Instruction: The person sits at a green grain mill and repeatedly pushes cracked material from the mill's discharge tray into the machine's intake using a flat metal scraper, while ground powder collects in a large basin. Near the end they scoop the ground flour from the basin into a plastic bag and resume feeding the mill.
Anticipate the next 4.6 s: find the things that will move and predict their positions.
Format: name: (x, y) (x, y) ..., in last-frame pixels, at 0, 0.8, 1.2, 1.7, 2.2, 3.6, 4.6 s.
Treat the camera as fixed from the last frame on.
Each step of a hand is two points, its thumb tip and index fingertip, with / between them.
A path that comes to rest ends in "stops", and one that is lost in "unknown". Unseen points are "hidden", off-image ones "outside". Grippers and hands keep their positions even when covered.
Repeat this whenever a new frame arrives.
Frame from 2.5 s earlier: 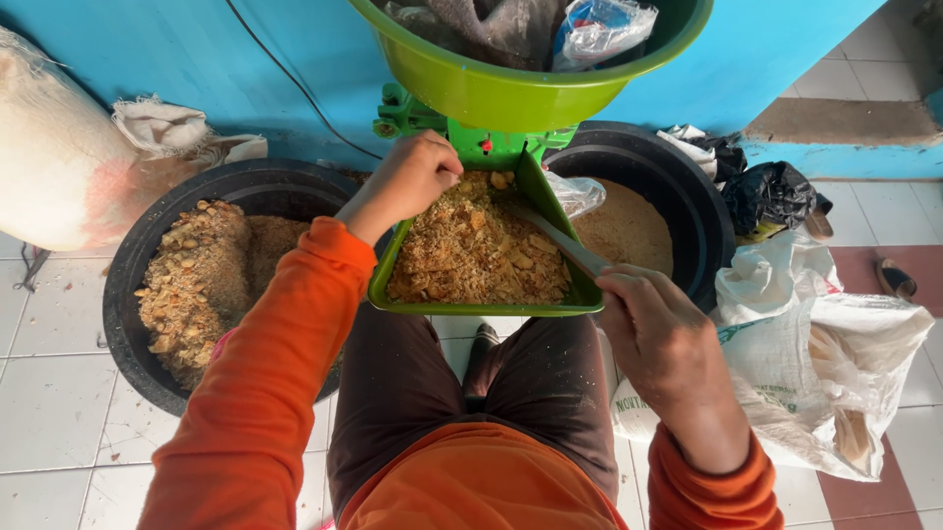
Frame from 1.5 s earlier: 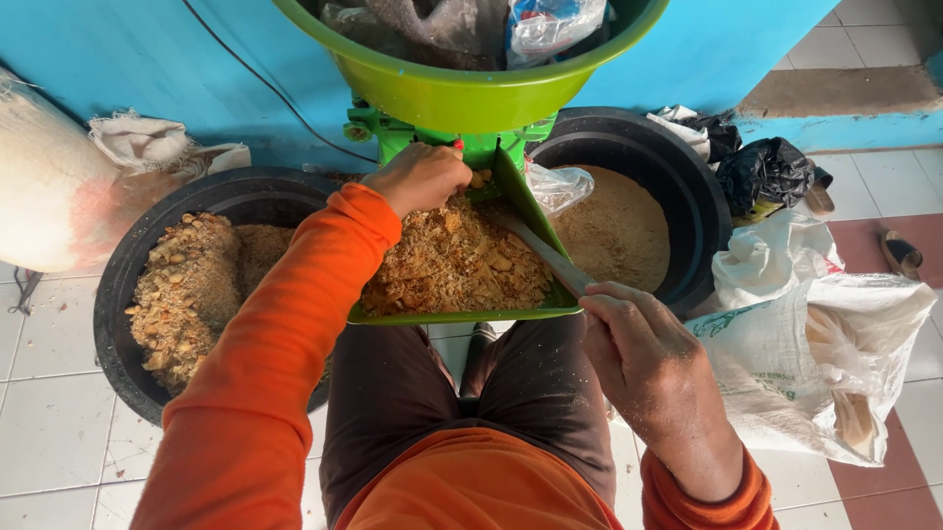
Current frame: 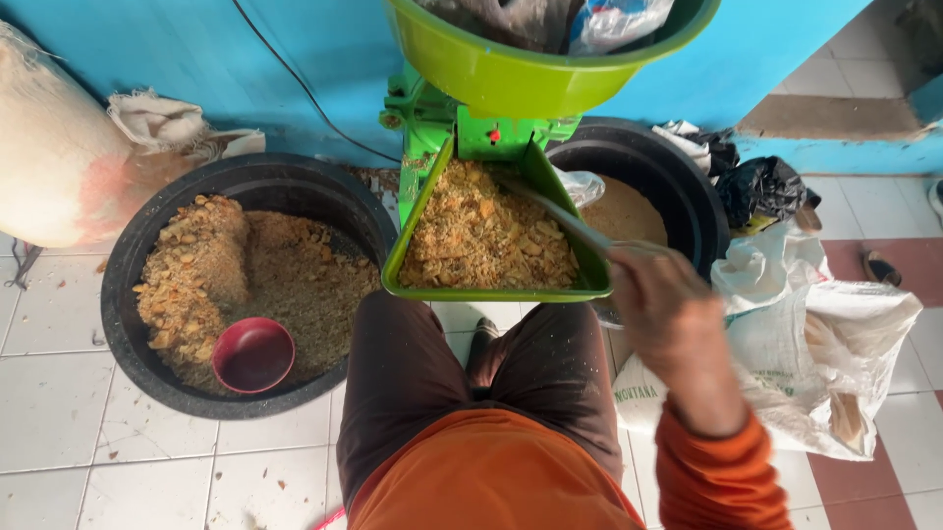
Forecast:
flat metal scraper: (578, 227) (547, 210) (544, 217) (535, 220) (535, 220) (580, 256) (547, 232)
left hand: (286, 481)/(274, 475) (436, 252)/(434, 235) (430, 255)/(431, 262) (442, 249)/(437, 258) (442, 237)/(439, 240) (476, 183)/(474, 185) (461, 187)/(457, 193)
right hand: (613, 266)/(615, 256) (576, 247)/(573, 236) (576, 259)/(572, 248) (574, 258)/(571, 243) (562, 258)/(559, 241) (614, 317)/(619, 297) (570, 279)/(570, 263)

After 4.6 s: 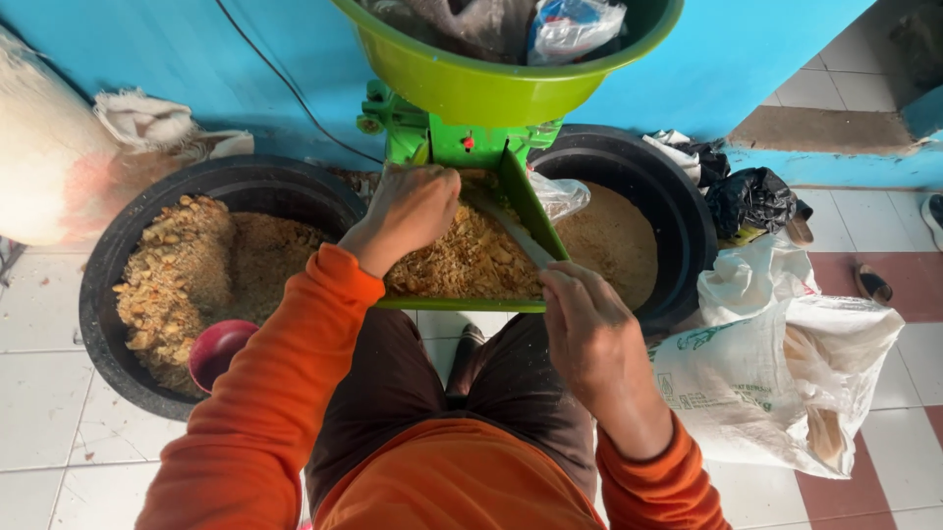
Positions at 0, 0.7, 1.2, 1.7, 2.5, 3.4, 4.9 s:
flat metal scraper: (525, 240) (619, 268) (538, 225) (573, 231) (547, 225) (520, 213) (544, 201)
left hand: (447, 192)/(443, 199) (493, 253)/(472, 249) (457, 251)/(454, 247) (458, 260)/(457, 244) (464, 263)/(462, 242) (466, 268)/(465, 243) (456, 240)/(449, 228)
right hand: (547, 288)/(547, 272) (689, 303)/(687, 280) (567, 269)/(567, 255) (630, 270)/(624, 258) (583, 265)/(593, 255) (540, 252)/(547, 241) (572, 210)/(598, 201)

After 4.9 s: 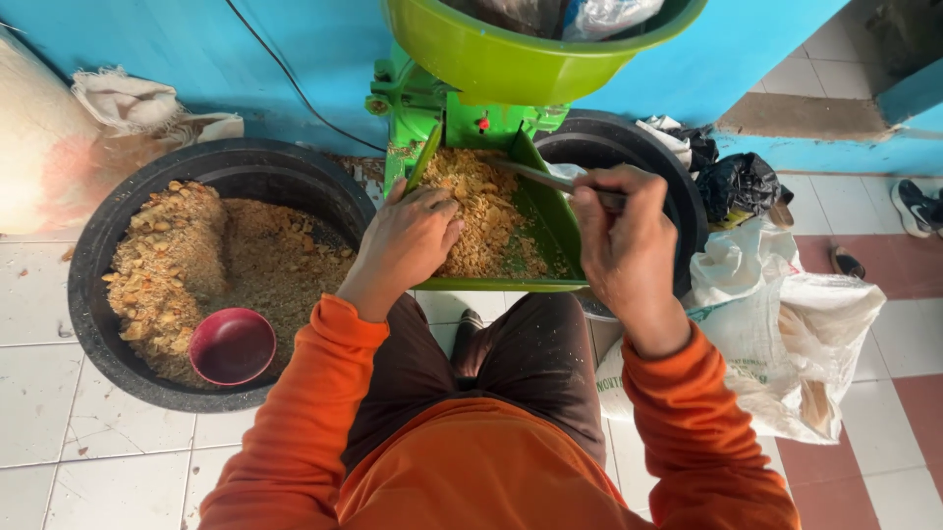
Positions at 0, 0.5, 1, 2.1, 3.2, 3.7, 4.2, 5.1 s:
flat metal scraper: (554, 183) (534, 184) (522, 202) (590, 229) (570, 225) (555, 215) (531, 197) (545, 211)
right hand: (582, 192)/(608, 182) (567, 208)/(589, 205) (560, 229)/(582, 229) (635, 249)/(656, 249) (620, 252)/(638, 255) (579, 248)/(595, 248) (563, 233)/(576, 233) (574, 255)/(588, 253)

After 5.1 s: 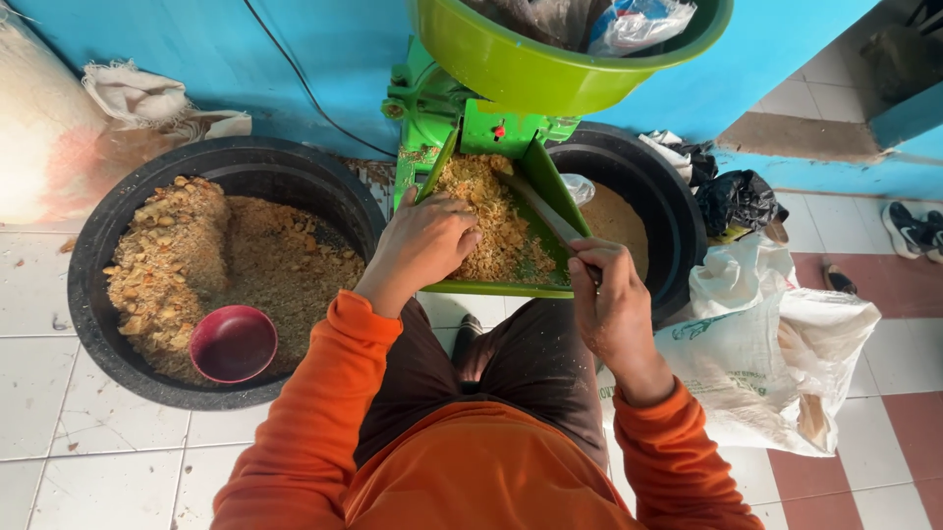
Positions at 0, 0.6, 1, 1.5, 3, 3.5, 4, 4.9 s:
flat metal scraper: (553, 219) (570, 226) (549, 214) (685, 262) (552, 208) (602, 253) (622, 290) (545, 218)
right hand: (580, 264)/(595, 262) (599, 256)/(613, 258) (574, 248)/(587, 247) (811, 275)/(819, 278) (586, 253)/(599, 249) (661, 292)/(674, 286) (706, 318)/(722, 322) (562, 261)/(575, 257)

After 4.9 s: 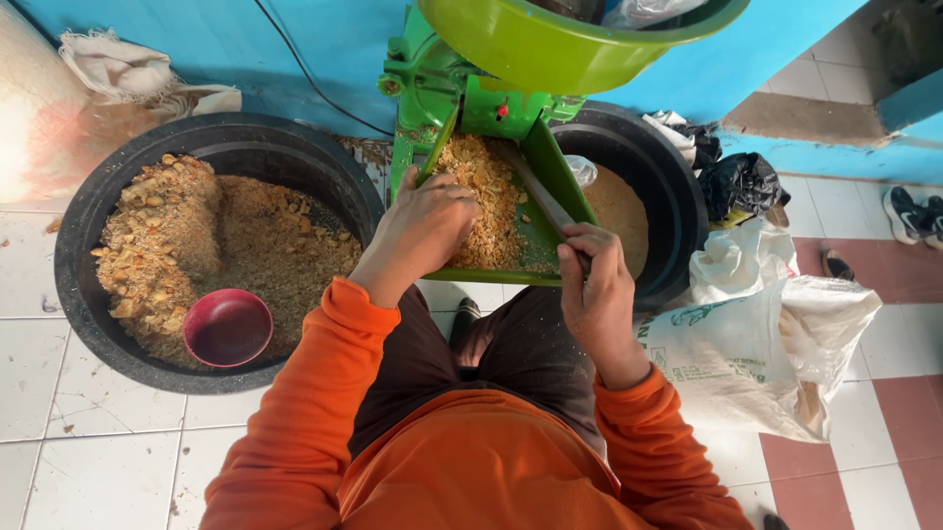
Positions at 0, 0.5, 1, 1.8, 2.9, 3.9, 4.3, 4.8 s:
flat metal scraper: (547, 202) (553, 203) (553, 204) (563, 219) (538, 202) (548, 193) (543, 196) (617, 261)
left hand: (462, 219)/(473, 218) (451, 215)/(460, 211) (476, 208)/(455, 212) (463, 211)/(458, 211) (456, 218)/(446, 209) (476, 220)/(460, 199) (463, 225)/(448, 216) (473, 235)/(460, 208)
right hand: (563, 246)/(577, 243) (576, 251)/(590, 247) (566, 241)/(577, 236) (594, 265)/(606, 260) (564, 249)/(578, 245) (568, 240)/(582, 233) (574, 242)/(586, 237) (685, 302)/(704, 294)

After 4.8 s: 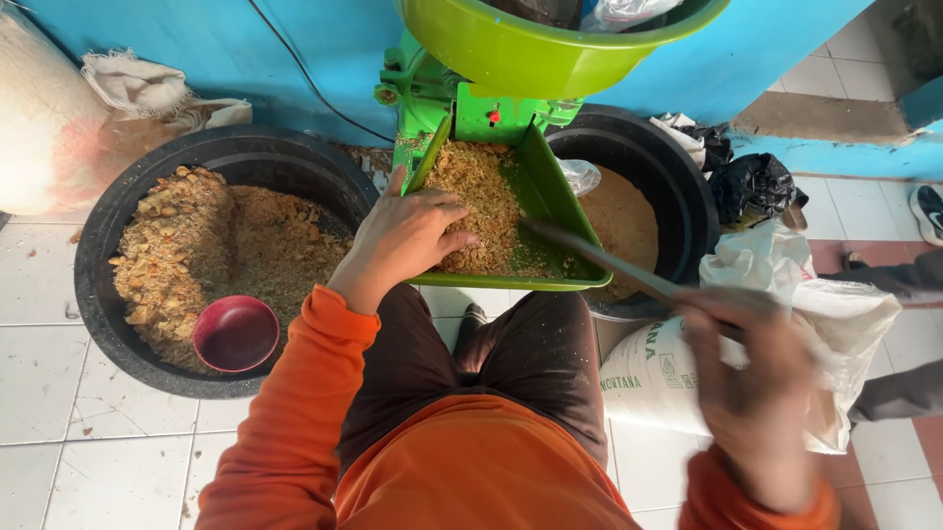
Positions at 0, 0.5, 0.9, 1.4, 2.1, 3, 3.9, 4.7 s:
flat metal scraper: (616, 265) (537, 195) (538, 198) (537, 201) (553, 213) (521, 212) (536, 208) (542, 205)
left hand: (475, 240)/(463, 214) (471, 233)/(453, 216) (476, 234)/(454, 214) (482, 232)/(458, 214) (492, 213)/(443, 224) (482, 209)/(434, 237) (479, 213)/(439, 232) (472, 219)/(444, 234)
right hand: (685, 306)/(705, 297) (556, 244)/(566, 238) (554, 243)/(565, 237) (561, 238)/(573, 235) (593, 256)/(607, 251) (538, 258)/(550, 253) (564, 253)/(577, 247) (559, 259)/(570, 254)

